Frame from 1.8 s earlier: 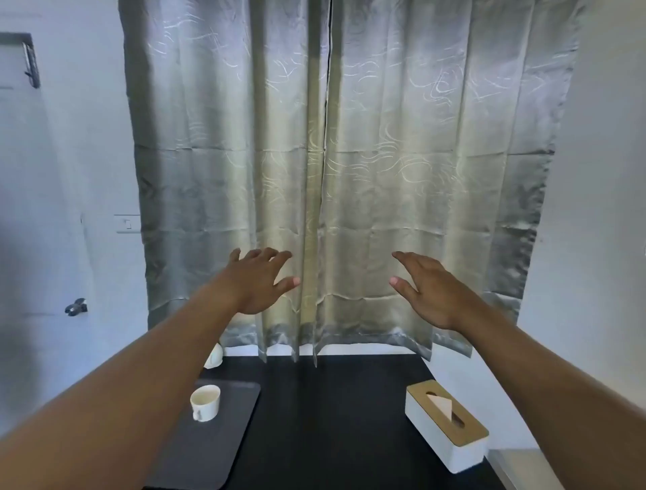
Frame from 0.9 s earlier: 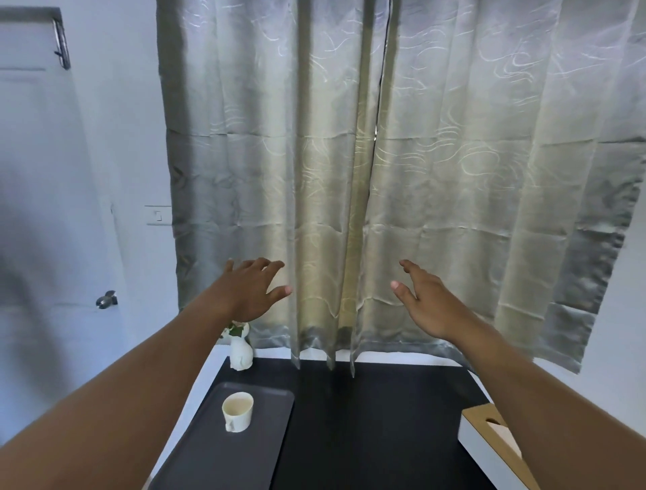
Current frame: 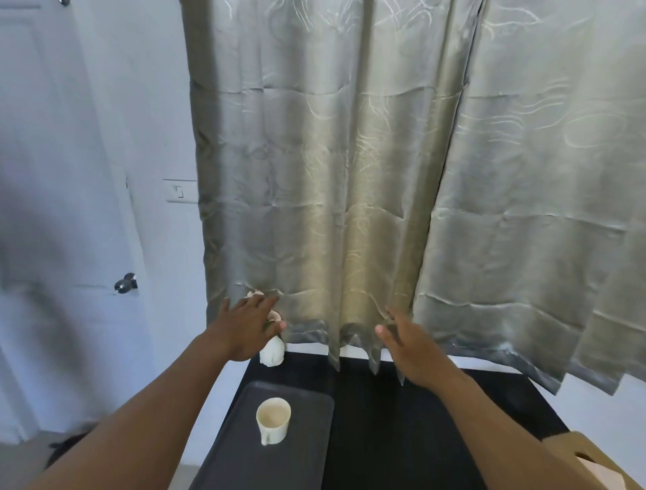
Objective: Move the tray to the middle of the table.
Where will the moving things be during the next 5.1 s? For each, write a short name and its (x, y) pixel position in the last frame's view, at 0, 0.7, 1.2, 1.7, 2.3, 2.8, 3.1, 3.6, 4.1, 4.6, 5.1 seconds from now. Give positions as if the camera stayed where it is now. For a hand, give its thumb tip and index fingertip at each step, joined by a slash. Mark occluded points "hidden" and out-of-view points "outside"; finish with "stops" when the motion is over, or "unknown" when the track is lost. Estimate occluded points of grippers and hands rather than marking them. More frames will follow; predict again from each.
dark gray tray: (271, 443) (271, 443) (271, 443) (271, 443) (268, 457) (287, 458) (304, 454) (321, 435) (323, 415) stops
cream cup: (274, 419) (274, 419) (274, 419) (274, 419) (276, 421) (292, 420) (307, 416) (325, 401) (325, 384) (326, 377) (325, 377)
left hand: (285, 320)/(278, 296) (288, 330)/(283, 310) (245, 384)/(245, 364) (213, 449)/(217, 430) (207, 465)/(200, 471) (217, 460)/(224, 468) (237, 452)/(244, 459) (263, 429)/(269, 441) (270, 413)/(276, 424) (272, 403)/(276, 421) (271, 398)/(272, 422)
right hand: (378, 325)/(384, 307) (388, 323)/(390, 315) (336, 378)/(338, 368) (295, 450)/(304, 440) outside (340, 487)/outside (363, 479)/outside (384, 446)/(382, 474) (380, 421)/(380, 446) (379, 410)/(381, 434) (377, 401)/(379, 425)

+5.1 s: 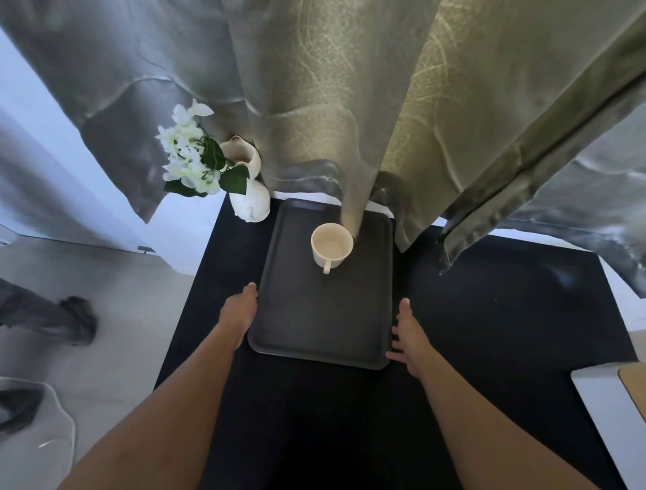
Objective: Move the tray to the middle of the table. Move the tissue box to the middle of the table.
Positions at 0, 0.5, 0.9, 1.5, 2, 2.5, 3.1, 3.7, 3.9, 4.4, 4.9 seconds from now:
white tissue box with wooden lid: (618, 416) (618, 416) (618, 416) (618, 416) (618, 416) (618, 416) (643, 426) (634, 412) (627, 408) (604, 403) (555, 363)
left hand: (248, 283)/(255, 299) (254, 272)/(265, 286) (282, 288)/(287, 303) (398, 350)/(402, 368) (612, 455)/(605, 457) outside outside/(645, 359) outside/(644, 348) outside/(640, 351) (627, 375)/(594, 351) (562, 349)/(532, 330)
right hand: (403, 299)/(397, 316) (412, 300)/(396, 311) (425, 355)/(401, 359) (554, 466)/(507, 449) outside outside outside outside outside outside (626, 396)/(619, 383)

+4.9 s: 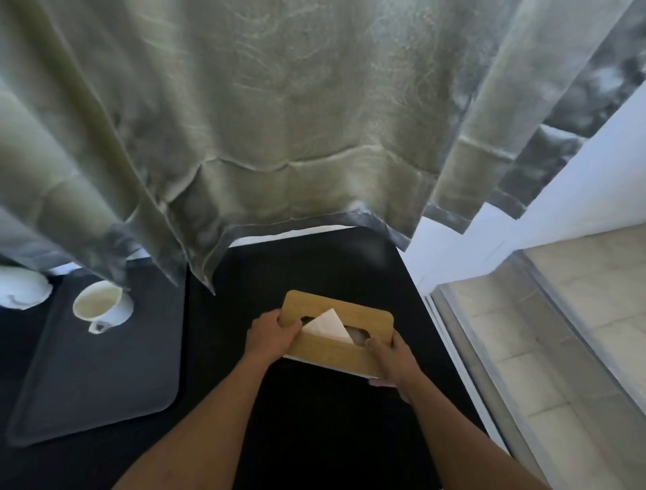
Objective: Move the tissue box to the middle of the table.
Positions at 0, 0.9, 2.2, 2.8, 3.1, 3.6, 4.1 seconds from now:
white tissue box with wooden lid: (334, 332) (295, 271) (286, 240) stops
left hand: (301, 321)/(288, 312) (262, 264)/(246, 267) (255, 230)/(249, 241) (252, 237)/(247, 242) (249, 241)/(237, 245) (228, 248)/(224, 248) (200, 287)/(206, 295)
right hand: (364, 340)/(380, 329) (320, 256)/(331, 250) (311, 225)/(317, 226) (323, 224)/(326, 238) (326, 227)/(329, 236) (300, 242)/(304, 249) (270, 277)/(269, 292)

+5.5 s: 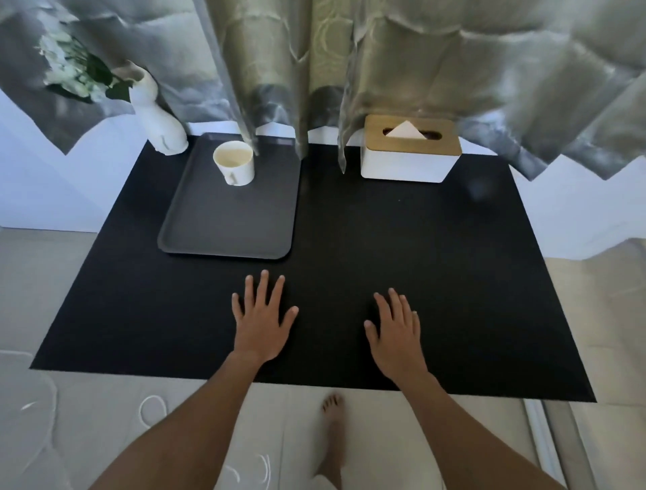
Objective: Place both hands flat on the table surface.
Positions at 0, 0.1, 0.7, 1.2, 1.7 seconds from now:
right hand: (367, 321)/(378, 291) (361, 314)/(372, 286) (353, 305)/(365, 279) stops

